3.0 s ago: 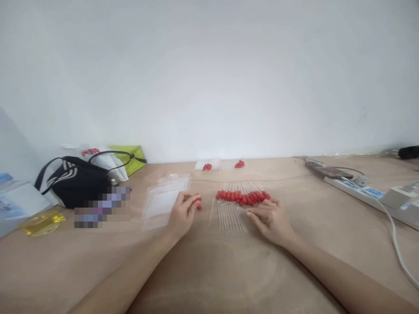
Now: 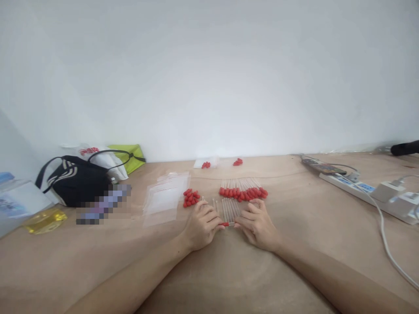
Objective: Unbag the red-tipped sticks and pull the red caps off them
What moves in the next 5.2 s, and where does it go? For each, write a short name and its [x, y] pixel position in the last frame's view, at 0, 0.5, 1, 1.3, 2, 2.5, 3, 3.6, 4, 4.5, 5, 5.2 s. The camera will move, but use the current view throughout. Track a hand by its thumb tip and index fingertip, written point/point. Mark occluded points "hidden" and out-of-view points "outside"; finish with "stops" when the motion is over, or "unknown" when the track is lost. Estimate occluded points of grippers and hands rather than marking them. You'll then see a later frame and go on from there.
red rubber cap: [224, 224] [184, 187] [183, 195] hidden hidden hidden hidden hidden hidden hidden hidden hidden
clear glass dropper tube: [232, 224] [246, 198] [246, 206] [241, 214] hidden hidden hidden hidden hidden hidden hidden hidden
red rubber cap: hidden hidden hidden hidden [222, 192] [222, 190] [211, 190] [221, 215] [223, 221] [208, 209] [187, 189] [188, 189]
clear glass dropper tube: hidden hidden hidden hidden hidden hidden [219, 198] [232, 216] [232, 221] [238, 210] [234, 214] [232, 214]
left hand: [224, 224]/[222, 226] [186, 192]/[188, 193] [183, 195]/[182, 195] [200, 211]/[193, 210] [209, 215]/[203, 213] [226, 195]/[220, 194] [215, 192]/[214, 196] [217, 218]/[219, 218] [224, 223]/[224, 222] [204, 209]/[209, 207] [188, 190]/[186, 187] [192, 189]/[190, 188]
right hand: [237, 223]/[239, 227] [250, 202]/[247, 206] [254, 208]/[249, 209] [244, 212]/[243, 214] [238, 228]/[234, 203] [238, 237]/[231, 208] [237, 223]/[234, 207] [236, 216]/[232, 213] [236, 222]/[234, 225] [247, 212]/[242, 213] [239, 213]/[236, 213] [232, 221]/[234, 215]

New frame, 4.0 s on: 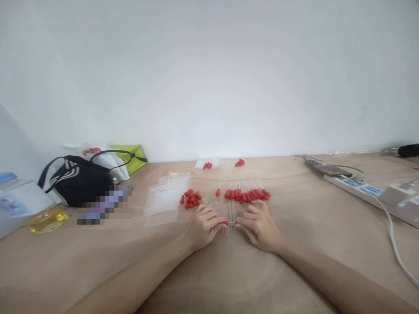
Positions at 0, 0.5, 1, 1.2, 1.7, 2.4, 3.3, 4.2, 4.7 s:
red rubber cap: [225, 223] [209, 211] [188, 190] [188, 190] hidden hidden hidden hidden hidden
clear glass dropper tube: [233, 223] [239, 212] [236, 216] [233, 216] hidden hidden hidden hidden hidden
red rubber cap: [218, 193] [218, 193] [218, 193] [218, 193] [218, 193] [211, 191] [224, 227] [181, 190] [182, 196]
clear glass dropper tube: hidden hidden hidden hidden hidden [216, 179] [234, 227] [242, 208] [239, 207]
left hand: [225, 225]/[226, 225] [205, 211]/[210, 209] [189, 191]/[187, 188] [193, 190]/[191, 189] [201, 186]/[201, 188] [212, 192]/[211, 194] [224, 227]/[223, 227] [184, 194]/[188, 193] [184, 199]/[181, 197]
right hand: [238, 225]/[235, 227] [249, 214]/[243, 215] [241, 215]/[238, 215] [233, 223]/[236, 217] [246, 207]/[240, 206] [242, 214]/[235, 206] [242, 226]/[240, 230] [249, 213]/[244, 214] [247, 209]/[242, 211]

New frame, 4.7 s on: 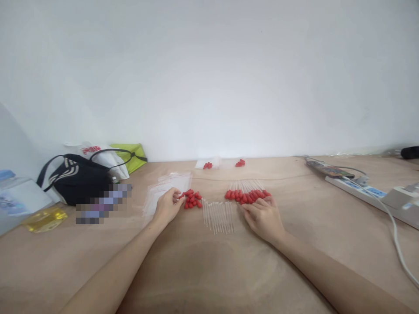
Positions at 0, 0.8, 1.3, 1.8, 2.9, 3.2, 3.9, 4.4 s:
clear glass dropper tube: [240, 208] [236, 216] hidden hidden hidden hidden hidden hidden
red rubber cap: [228, 194] [228, 194] [228, 192] [221, 207] [225, 224] [223, 224] [179, 188] [182, 194]
clear glass dropper tube: hidden hidden hidden [235, 201] [234, 223] [233, 224] [241, 207] [235, 217]
left hand: [184, 198]/[181, 196] [217, 201]/[215, 200] [230, 198]/[227, 194] [217, 210]/[218, 210] [226, 224]/[220, 225] [223, 222]/[217, 226] [179, 190]/[177, 189] [182, 190]/[181, 194]
right hand: [247, 210]/[243, 211] [242, 213]/[237, 207] [241, 217]/[233, 209] [243, 214]/[241, 195] [239, 224]/[238, 228] [241, 223]/[241, 229] [249, 211]/[247, 215] [239, 215]/[241, 210]

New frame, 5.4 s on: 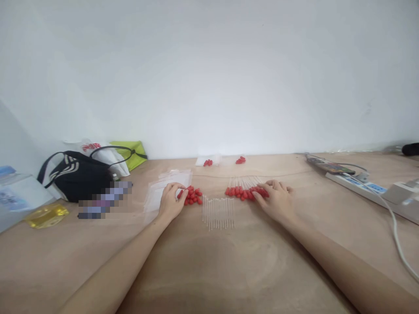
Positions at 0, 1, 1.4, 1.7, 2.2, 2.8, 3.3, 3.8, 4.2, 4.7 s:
red rubber cap: [265, 193] [237, 211] [237, 214] [234, 217] [236, 220] [265, 197] [264, 202] [260, 205] [240, 206] [240, 206]
clear glass dropper tube: [258, 183] [224, 212] [225, 214] [225, 217] [227, 219] [205, 200] [206, 209] hidden hidden hidden
red rubber cap: hidden hidden hidden hidden hidden hidden hidden hidden [266, 186] [237, 211]
clear glass dropper tube: hidden hidden hidden hidden hidden hidden hidden hidden [257, 180] [224, 211]
left hand: [186, 190]/[186, 190] [215, 210]/[221, 200] [224, 214]/[224, 215] [222, 215]/[222, 218] [218, 216]/[221, 220] [204, 203]/[211, 197] [215, 219]/[215, 211] [217, 234]/[222, 209] [214, 220]/[220, 205] [220, 210]/[225, 209]
right hand: [257, 193]/[258, 189] [242, 212]/[243, 217] [238, 215]/[232, 211] [239, 217]/[235, 218] [242, 219]/[239, 222] [266, 201]/[263, 201] [267, 205]/[267, 207] [264, 195]/[261, 191] [269, 189]/[264, 187] [246, 213]/[237, 210]

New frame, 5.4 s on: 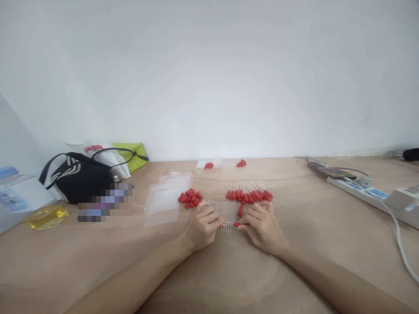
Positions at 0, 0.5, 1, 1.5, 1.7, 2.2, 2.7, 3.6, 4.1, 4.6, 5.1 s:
red rubber cap: [241, 210] [241, 210] [241, 210] [241, 210] [239, 211] [260, 203] [264, 206] [264, 206] hidden hidden hidden
red rubber cap: [236, 225] [246, 223] [262, 205] [262, 208] hidden hidden hidden hidden hidden hidden hidden
clear glass dropper tube: [227, 224] [222, 218] [202, 204] [202, 215] hidden hidden hidden hidden hidden hidden hidden
red rubber cap: hidden hidden hidden hidden [229, 195] [229, 195] [230, 194] [238, 198] [222, 217] [222, 229] [197, 200]
clear glass dropper tube: hidden hidden hidden hidden hidden hidden hidden [254, 197] [234, 218] [233, 229] [246, 206]
left hand: [223, 222]/[223, 225] [216, 219]/[218, 223] [199, 206]/[208, 201] [213, 222]/[212, 214] [211, 235]/[213, 212] [208, 215]/[210, 211] [236, 200]/[234, 196] [236, 202]/[242, 197] [220, 221]/[224, 215] [221, 228]/[220, 233] [195, 208]/[200, 204]
right hand: [239, 224]/[242, 227] [246, 223]/[248, 227] [266, 209]/[267, 210] [255, 211]/[257, 210] [242, 214]/[242, 210] [262, 205]/[256, 203] [273, 208]/[267, 207] [273, 201]/[269, 199] [241, 220]/[238, 222] [241, 229]/[241, 233] [257, 211]/[251, 213]

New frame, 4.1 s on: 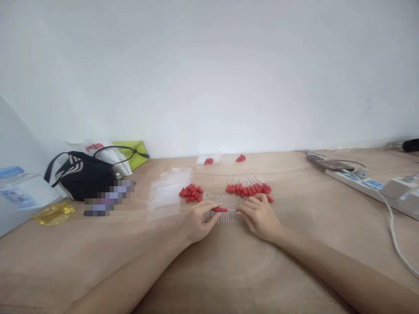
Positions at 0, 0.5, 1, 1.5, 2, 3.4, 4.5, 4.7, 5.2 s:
red rubber cap: [221, 209] [221, 220] [196, 194] [191, 185] [186, 191] hidden hidden hidden hidden
clear glass dropper tube: [232, 210] [232, 220] [244, 198] [237, 206] [237, 209] hidden hidden hidden hidden
red rubber cap: hidden hidden hidden hidden hidden [264, 189] [237, 219] [238, 218] [273, 189]
clear glass dropper tube: hidden hidden hidden hidden hidden [256, 181] [228, 218] [229, 218] [206, 190]
left hand: [219, 213]/[223, 208] [220, 219]/[219, 224] [195, 202]/[199, 198] [196, 185]/[192, 184] [195, 192]/[192, 195] [213, 202]/[215, 196] [223, 217]/[222, 219] [222, 218]/[221, 221] [201, 196]/[207, 189]
right hand: [239, 212]/[237, 214] [240, 220]/[239, 224] [255, 203]/[249, 205] [238, 205]/[240, 206] [246, 195]/[244, 197] [257, 189]/[253, 191] [239, 220]/[238, 223] [240, 221]/[239, 224] [270, 188]/[266, 186]

